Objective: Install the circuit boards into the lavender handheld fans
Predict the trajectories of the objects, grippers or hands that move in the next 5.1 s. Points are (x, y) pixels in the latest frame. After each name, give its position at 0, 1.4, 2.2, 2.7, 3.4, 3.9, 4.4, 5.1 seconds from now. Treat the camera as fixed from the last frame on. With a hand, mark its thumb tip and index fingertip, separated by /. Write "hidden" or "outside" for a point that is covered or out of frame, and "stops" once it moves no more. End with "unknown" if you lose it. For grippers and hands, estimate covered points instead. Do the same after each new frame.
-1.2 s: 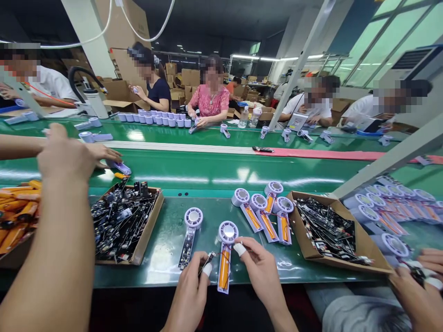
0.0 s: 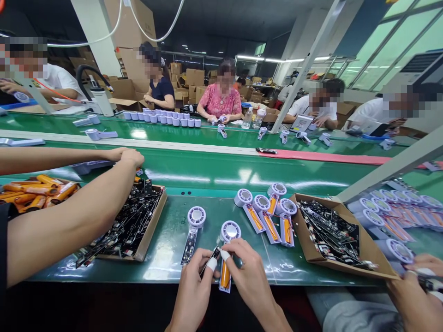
narrow black circuit board: (210, 262) (208, 263) (210, 259) (212, 257) (217, 255) (217, 257) (230, 264) (252, 276)
left hand: (215, 261)/(220, 261) (212, 263)/(217, 256) (205, 270)/(227, 256) (213, 261)/(221, 252) (213, 266)/(227, 254) (210, 264)/(226, 262) (216, 252)/(226, 244) (230, 254)/(234, 248)
right hand: (226, 252)/(221, 254) (242, 249)/(233, 246) (229, 254)/(229, 254) (229, 251)/(221, 258) (232, 252)/(228, 257) (229, 256)/(223, 259) (229, 249)/(224, 249) (241, 254)/(238, 251)

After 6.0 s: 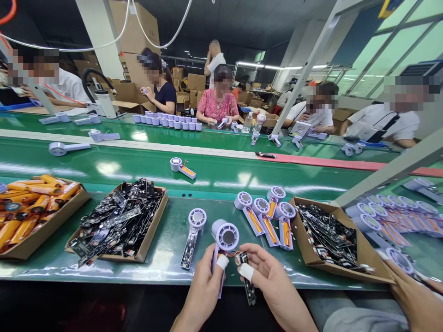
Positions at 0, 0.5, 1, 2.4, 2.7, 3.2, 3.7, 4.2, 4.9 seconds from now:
lavender handheld fan with orange battery: (222, 254) (218, 251) (223, 257) (217, 246) (220, 243) (224, 229) stops
narrow black circuit board: (247, 279) (231, 279) (234, 288) (221, 262) (222, 262) (228, 242) stops
left hand: (225, 254)/(227, 244) (220, 250)/(224, 251) (218, 256)/(226, 251) (217, 253)/(212, 239) (224, 247)/(226, 243) (188, 260)/(190, 242) stops
right hand: (240, 264)/(239, 246) (233, 283)/(234, 291) (228, 262)/(232, 289) (354, 283)/(357, 246) (239, 276)/(241, 260) (234, 255)/(231, 232) (230, 256)/(227, 239) (231, 256)/(230, 235) (230, 256)/(228, 240)

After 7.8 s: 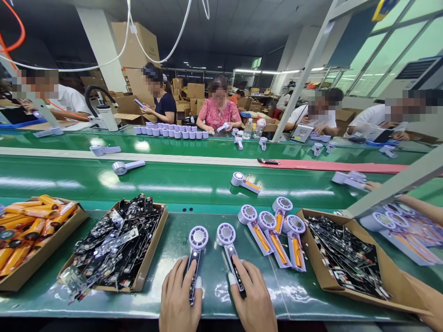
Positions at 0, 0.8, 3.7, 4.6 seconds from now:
lavender handheld fan with orange battery: (244, 183) (244, 183) (230, 184) (224, 288)
right hand: (236, 280)/(233, 256) (236, 279)/(233, 256) (239, 189)/(241, 188) (228, 294)/(226, 269)

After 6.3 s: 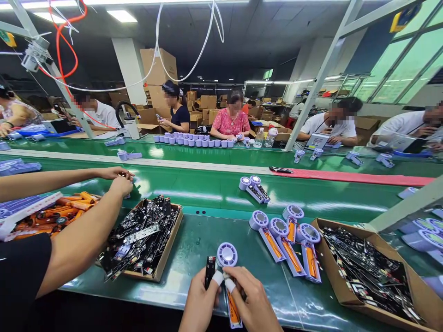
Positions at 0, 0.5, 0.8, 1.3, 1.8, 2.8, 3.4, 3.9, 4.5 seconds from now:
narrow black circuit board: (210, 274) (210, 278) (210, 280) (210, 284) (214, 278) (207, 282) (213, 278) (210, 279) (209, 283)

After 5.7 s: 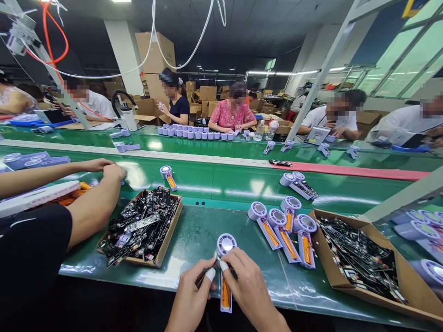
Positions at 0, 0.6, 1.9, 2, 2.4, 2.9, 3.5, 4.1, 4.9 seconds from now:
lavender handheld fan with orange battery: (226, 267) (228, 266) (223, 271) (223, 271) (223, 270) (222, 271) (221, 271) (220, 270) (216, 263)
narrow black circuit board: (204, 274) (202, 275) (206, 275) (205, 275) (203, 278) (206, 278) (205, 275) (238, 294) (239, 287)
left hand: (214, 271)/(221, 261) (214, 271)/(220, 268) (208, 277)/(214, 257) (207, 278)/(212, 259) (209, 277)/(214, 268) (208, 282)/(215, 268) (208, 279)/(217, 268) (228, 275)/(230, 267) (217, 260)/(222, 254)
right hand: (227, 263)/(222, 268) (223, 265)/(215, 271) (219, 264)/(211, 266) (219, 265)/(211, 266) (225, 268)/(215, 273) (223, 267)/(213, 268) (220, 267)/(211, 274) (231, 272)/(227, 272) (239, 258)/(235, 253)

